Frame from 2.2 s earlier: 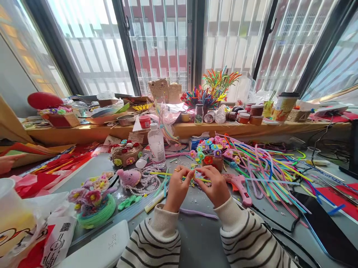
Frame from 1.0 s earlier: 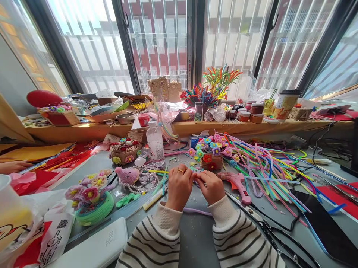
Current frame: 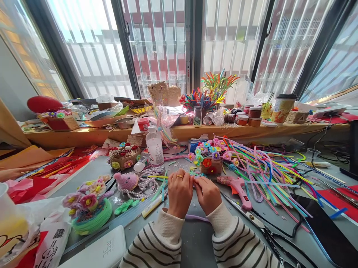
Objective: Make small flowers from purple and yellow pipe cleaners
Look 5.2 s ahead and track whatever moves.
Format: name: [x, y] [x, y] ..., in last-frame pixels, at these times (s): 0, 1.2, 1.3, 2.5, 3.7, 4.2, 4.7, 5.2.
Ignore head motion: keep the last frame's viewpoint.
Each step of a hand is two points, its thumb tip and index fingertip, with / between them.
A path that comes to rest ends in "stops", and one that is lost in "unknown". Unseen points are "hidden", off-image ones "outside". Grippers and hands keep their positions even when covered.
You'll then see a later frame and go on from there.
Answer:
left hand: [192, 178]/[190, 181] [192, 175]/[193, 174] [190, 174]/[190, 172] [196, 177]/[195, 183] [196, 177]/[196, 187] [199, 181]/[199, 188] [198, 180]/[197, 187] [184, 173]/[185, 184]
right hand: [195, 182]/[191, 183] [196, 182]/[195, 182] [199, 180]/[198, 183] [200, 179]/[197, 189] [200, 180]/[199, 188] [202, 179]/[199, 186] [199, 178]/[197, 184] [194, 189]/[194, 196]

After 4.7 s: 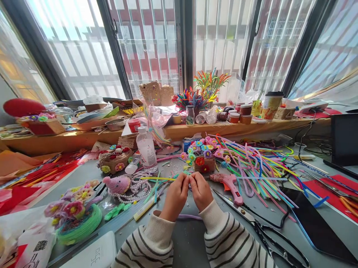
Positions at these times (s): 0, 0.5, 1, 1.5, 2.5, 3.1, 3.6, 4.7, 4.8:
purple pipe cleaner flower: [187, 217] [187, 217] [174, 214] [177, 195] [188, 181] [182, 176] [190, 177] stops
left hand: [190, 179]/[189, 187] [175, 174]/[177, 185] [165, 172]/[169, 183] [165, 171]/[169, 181] [187, 180]/[187, 175] [183, 175]/[183, 172] [188, 179]/[191, 178] [186, 178]/[188, 181] [186, 178]/[188, 181]
right hand: [191, 178]/[189, 183] [186, 188]/[187, 195] [180, 217]/[180, 217] [178, 203]/[179, 206] [186, 187]/[186, 191] [198, 175]/[196, 179] [199, 174]/[197, 175] [220, 198]/[220, 200] [220, 198]/[220, 200]

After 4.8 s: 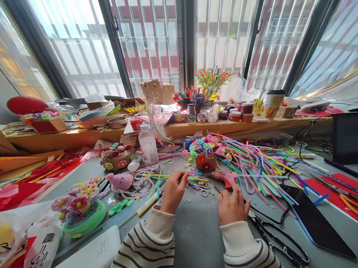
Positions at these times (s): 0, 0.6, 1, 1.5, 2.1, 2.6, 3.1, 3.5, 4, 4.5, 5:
purple pipe cleaner flower: [190, 172] [190, 172] [190, 172] [190, 173] [189, 172] [184, 172] [184, 171] [184, 171] [181, 168] [188, 173] [192, 175]
small yellow pipe cleaner piece: hidden hidden hidden hidden [196, 197] [188, 200] [180, 202] [180, 202] [180, 202] hidden hidden
left hand: [188, 175]/[190, 178] [188, 174]/[189, 178] [188, 174]/[190, 177] [188, 175]/[189, 178] [187, 175]/[189, 178] [182, 173]/[184, 174] [182, 173]/[185, 175] [182, 172]/[185, 175] [182, 172]/[184, 174] [195, 178]/[191, 180] [196, 180]/[192, 185]
right hand: [221, 194]/[221, 197] [225, 194]/[224, 194] [227, 194]/[225, 192] [226, 194]/[223, 193] [198, 198]/[196, 201] [182, 197]/[177, 193] [193, 188]/[189, 185] [222, 179]/[231, 178] [227, 179]/[235, 178] [226, 180]/[232, 178] [223, 183]/[229, 179]

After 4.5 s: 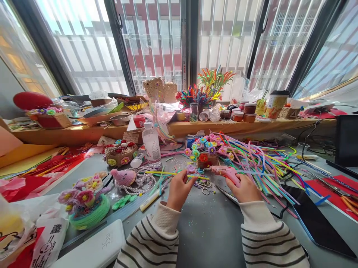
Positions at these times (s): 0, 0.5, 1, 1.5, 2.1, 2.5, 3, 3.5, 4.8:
purple pipe cleaner flower: [190, 170] [194, 173] [195, 173] [195, 174] [194, 175] [193, 175] [194, 174] [195, 174] [178, 171]
left hand: [197, 176]/[193, 178] [198, 178]/[194, 182] [198, 177]/[194, 183] [197, 178]/[192, 186] [196, 179]/[191, 186] [196, 178]/[192, 185] [197, 178]/[191, 185] [196, 179]/[192, 185] [188, 169]/[191, 167]
right hand: [227, 179]/[234, 177] [225, 182]/[230, 178] [225, 182]/[230, 179] [224, 182]/[229, 179] [224, 182]/[229, 180] [224, 182]/[229, 179] [224, 182]/[229, 179] [224, 182]/[229, 179] [229, 181]/[240, 182]

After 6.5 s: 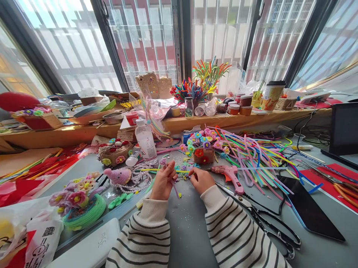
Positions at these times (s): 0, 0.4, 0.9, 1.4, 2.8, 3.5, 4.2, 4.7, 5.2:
purple pipe cleaner flower: [166, 167] [168, 168] [166, 167] [164, 169] [165, 168] [164, 169] [171, 172] [174, 171] [179, 171]
small yellow pipe cleaner piece: [180, 195] [180, 195] [180, 195] [180, 195] hidden hidden [188, 170] stops
left hand: [174, 162]/[171, 169] [177, 163]/[174, 169] [174, 162]/[174, 167] [173, 162]/[174, 168] [176, 164]/[177, 164] [176, 164]/[176, 167] [182, 166]/[182, 174] [186, 171]/[186, 172] [190, 173]/[189, 175]
right hand: [193, 176]/[189, 176] [191, 177]/[187, 177] [190, 177]/[186, 177] [190, 178]/[186, 178] [182, 193]/[181, 193] [182, 182]/[182, 183] [190, 169]/[190, 171] stops

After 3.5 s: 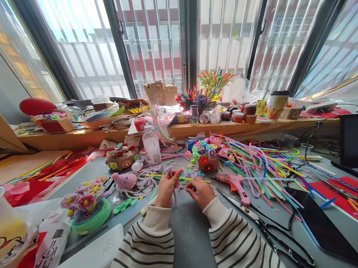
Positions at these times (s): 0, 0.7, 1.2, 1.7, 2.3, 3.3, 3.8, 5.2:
purple pipe cleaner flower: [170, 175] [177, 178] [179, 178] [184, 178] [185, 179] [184, 177] stops
left hand: [182, 170]/[182, 173] [188, 172]/[187, 180] [191, 177]/[191, 179] [195, 180]/[195, 182] [196, 181]/[195, 182] [195, 179]/[193, 183] stops
right hand: [187, 189]/[187, 190] [195, 175]/[195, 178] [197, 175]/[195, 176] [196, 176]/[195, 178] [197, 176]/[196, 178] [195, 177]/[194, 179] [198, 175]/[197, 179] [196, 176]/[194, 183]

